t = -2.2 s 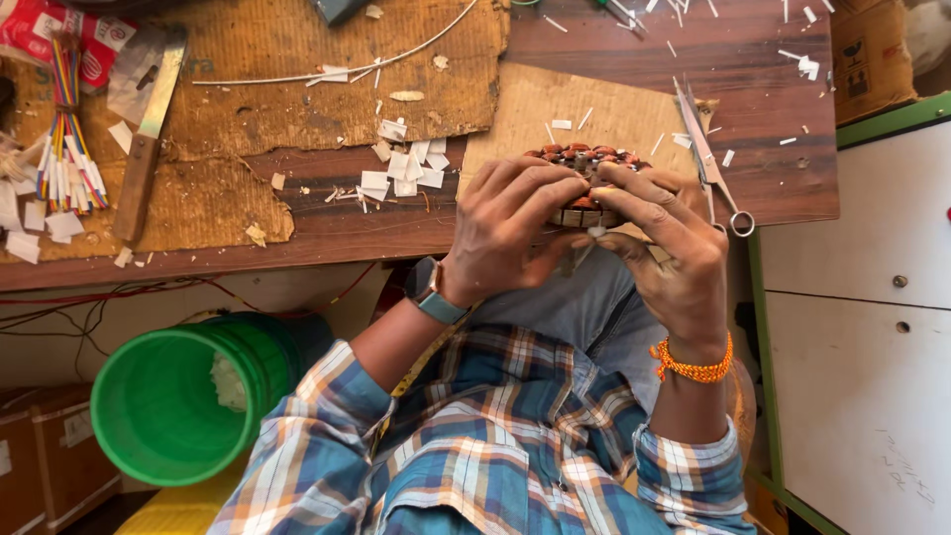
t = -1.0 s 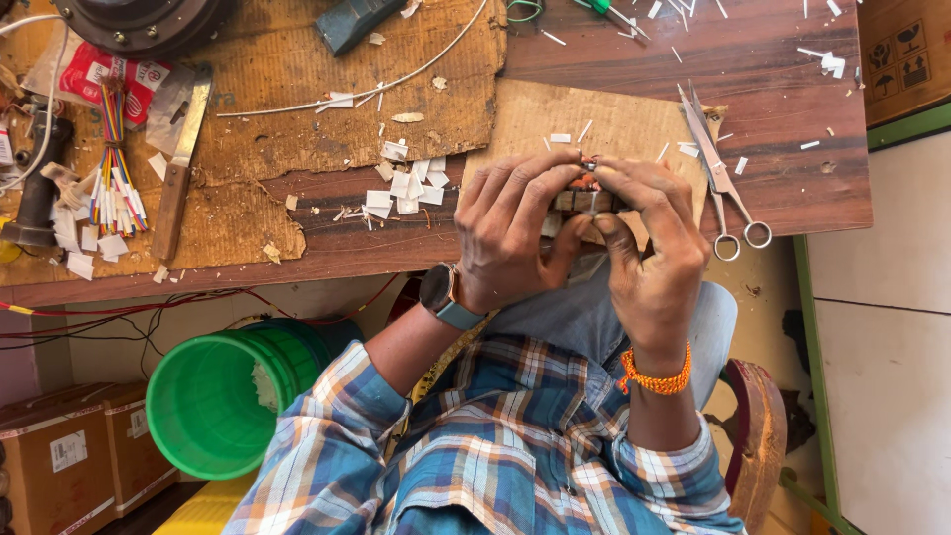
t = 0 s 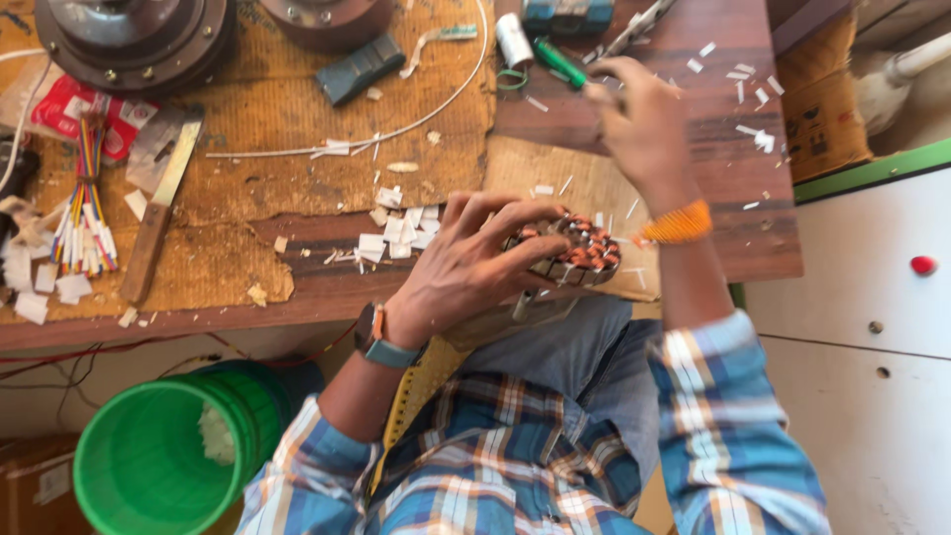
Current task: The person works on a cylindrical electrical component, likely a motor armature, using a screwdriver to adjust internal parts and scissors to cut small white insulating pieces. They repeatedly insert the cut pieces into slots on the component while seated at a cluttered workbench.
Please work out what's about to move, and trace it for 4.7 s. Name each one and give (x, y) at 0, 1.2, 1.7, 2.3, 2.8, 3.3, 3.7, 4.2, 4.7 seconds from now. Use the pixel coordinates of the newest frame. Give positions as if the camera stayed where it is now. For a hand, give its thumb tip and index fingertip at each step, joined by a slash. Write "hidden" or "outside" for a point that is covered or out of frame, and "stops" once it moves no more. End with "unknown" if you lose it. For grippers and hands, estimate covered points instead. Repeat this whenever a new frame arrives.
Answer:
copper-wound motor stator with shaft: (565, 253) (584, 230) (585, 225) (593, 236) stops
green-handled screwdriver: (571, 70) (715, 412) (661, 332) (696, 353) (663, 321) (678, 322) (661, 309) (629, 287) (675, 283)
left hand: (544, 286)/(563, 240) (575, 245)/(599, 207) (570, 249)/(599, 217) (586, 269)/(619, 224) (584, 258)/(617, 224) (586, 261)/(620, 223) (581, 257)/(625, 225) (572, 250)/(624, 219) (568, 256)/(623, 227)
right hand: (587, 82)/(591, 65) (661, 343)/(640, 312) (611, 296)/(620, 275) (654, 287)/(649, 262) (626, 303)/(631, 276) (625, 302)/(631, 272) (615, 298)/(624, 271) (600, 282)/(604, 263) (632, 277)/(641, 255)

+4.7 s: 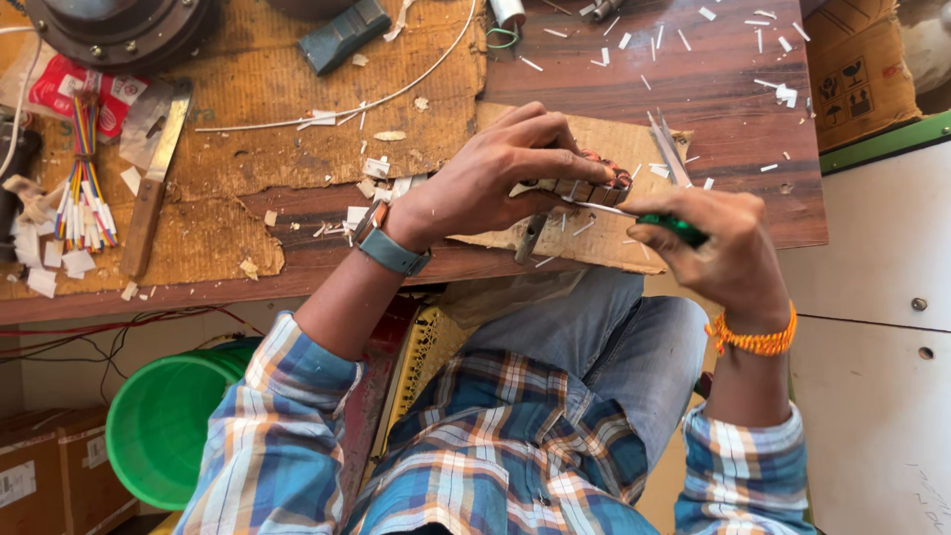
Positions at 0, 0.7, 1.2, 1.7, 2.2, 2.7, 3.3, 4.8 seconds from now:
copper-wound motor stator with shaft: (580, 183) (589, 171) (586, 173) (586, 154) (580, 138) (577, 137) (593, 155) (555, 182)
green-handled screwdriver: (646, 218) (710, 233) (670, 252) (641, 192) (632, 175) (631, 164) (637, 190) (668, 150)
small cardboard sheet: (580, 190) (580, 190) (580, 190) (580, 190) (580, 190) (580, 190) (580, 190) (563, 128)
left hand: (557, 212)/(612, 174) (577, 215)/(603, 127) (549, 203)/(583, 160) (564, 203)/(581, 142) (563, 194)/(574, 138) (564, 199)/(593, 143) (565, 210)/(599, 155) (548, 195)/(593, 127)
right hand: (628, 233)/(637, 208) (739, 239)/(710, 213) (647, 255)/(671, 217) (658, 210)/(651, 181) (658, 200)/(645, 164) (682, 188)/(636, 154) (654, 209)/(637, 177) (693, 144)/(674, 122)

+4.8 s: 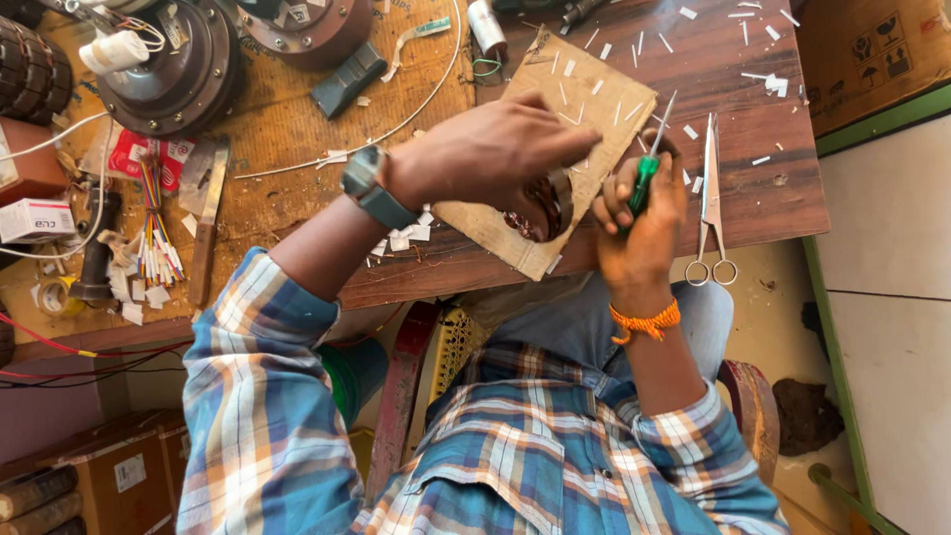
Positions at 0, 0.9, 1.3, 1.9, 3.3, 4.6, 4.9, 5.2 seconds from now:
copper-wound motor stator with shaft: (541, 205) (508, 199) (507, 198) (500, 204) (504, 229) (511, 223) (517, 218) (524, 212)
green-handled screwdriver: (648, 163) (517, 230) (503, 222) (441, 239) (519, 273) (542, 279) (544, 283) (575, 310)
left hand: (536, 217)/(571, 154) (515, 218)/(519, 171) (516, 222)/(506, 171) (507, 228)/(502, 191) (495, 253)/(514, 223) (543, 278)/(518, 184) (551, 260)/(511, 175) (563, 253)/(519, 171)
right hand: (670, 157)/(651, 138) (563, 254)/(567, 224) (557, 245)/(553, 213) (544, 255)/(528, 223) (553, 272)/(555, 240) (554, 273)/(556, 246) (540, 283)/(549, 255) (559, 274)/(570, 249)

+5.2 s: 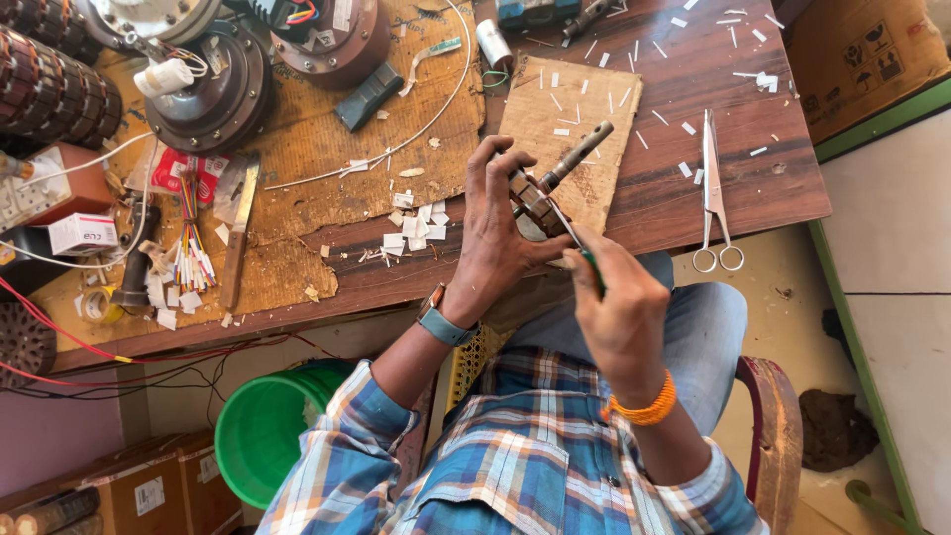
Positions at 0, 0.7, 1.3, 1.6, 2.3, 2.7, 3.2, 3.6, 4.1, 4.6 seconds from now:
copper-wound motor stator with shaft: (535, 199) (538, 175) (533, 185) (531, 187) (535, 197) (537, 176) (540, 163) (532, 150) (527, 156) (538, 166)
green-handled screwdriver: (584, 253) (657, 202) (571, 205) (564, 197) (576, 233) (695, 187) (551, 117) stops
left hand: (574, 240)/(528, 159) (562, 226)/(544, 120) (566, 243)/(536, 132) (557, 236)/(536, 134) (559, 239)/(544, 145) (534, 214)/(532, 123) (547, 185)/(548, 119) (537, 172)/(572, 119) (527, 180)/(520, 98) (544, 170)/(567, 111)
right hand: (571, 250)/(580, 226) (631, 197)/(631, 177) (576, 237)/(570, 198) (571, 223)/(562, 186) (575, 254)/(567, 205) (694, 194)/(694, 162) (615, 132)/(621, 104) (569, 209)/(569, 174) (552, 208)/(547, 170) (576, 190)/(564, 169)

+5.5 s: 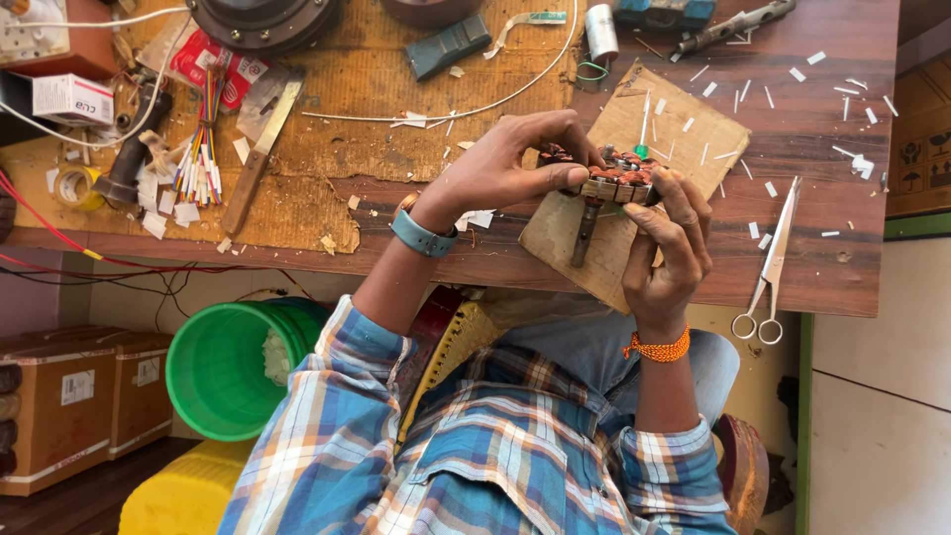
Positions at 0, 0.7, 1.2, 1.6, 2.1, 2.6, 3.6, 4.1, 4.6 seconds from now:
copper-wound motor stator with shaft: (603, 178) (602, 179) (600, 180) (601, 177) (603, 175) (575, 181) (588, 178) (590, 186) (610, 183)
left hand: (585, 180)/(589, 162) (597, 136)/(576, 146) (559, 200)/(572, 156) (550, 186)/(537, 150) (556, 195)/(549, 189) (559, 186)/(566, 194) (537, 310)/(519, 300) (442, 210)/(426, 190) (431, 192)/(426, 173)
right hand: (640, 214)/(628, 210) (650, 214)/(630, 204) (650, 216)/(630, 204) (649, 214)/(631, 204) (650, 216)/(631, 202) (564, 188)/(564, 159) (576, 190)/(575, 161) (577, 209)/(575, 171) (637, 214)/(641, 197)

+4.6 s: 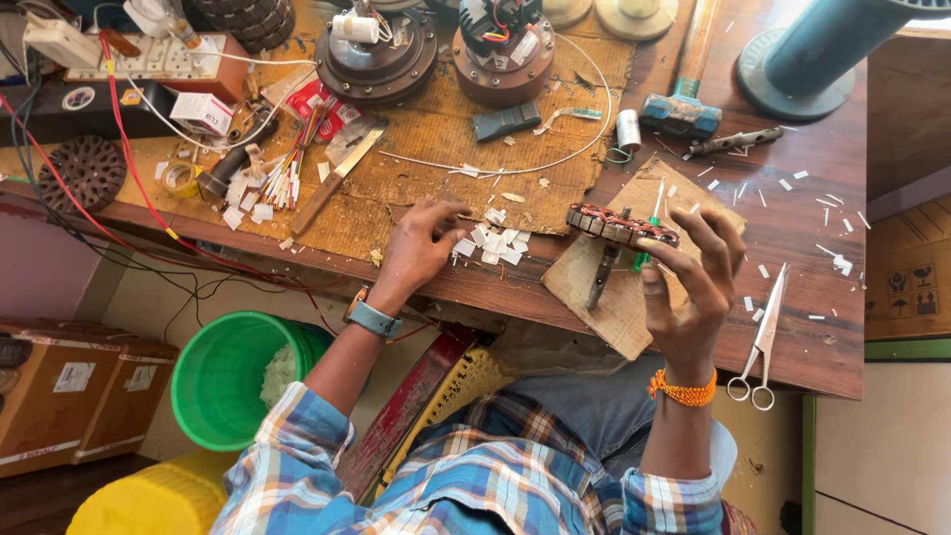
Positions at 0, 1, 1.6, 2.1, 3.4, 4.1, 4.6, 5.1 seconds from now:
steel scissors: (764, 339) (764, 339) (768, 343) (771, 347) (621, 413) (788, 459) (804, 447) (610, 418)
small white insulating paper piece: hidden (468, 275) (521, 319) (574, 373) (620, 359) (649, 380) (669, 399) (631, 365)
left hand: (465, 232)/(463, 216) (463, 327)/(469, 278) (521, 328)/(519, 296) (569, 367)/(577, 357) (622, 350)/(616, 351) (643, 384)/(650, 379) (660, 399)/(685, 382) (633, 356)/(636, 350)
right hand: (640, 261)/(645, 247) (720, 316)/(715, 306) (765, 398)/(788, 384) (739, 396)/(803, 364) (598, 488)/(585, 438) (664, 397)/(690, 386) (677, 435)/(695, 401) (561, 501)/(555, 422)

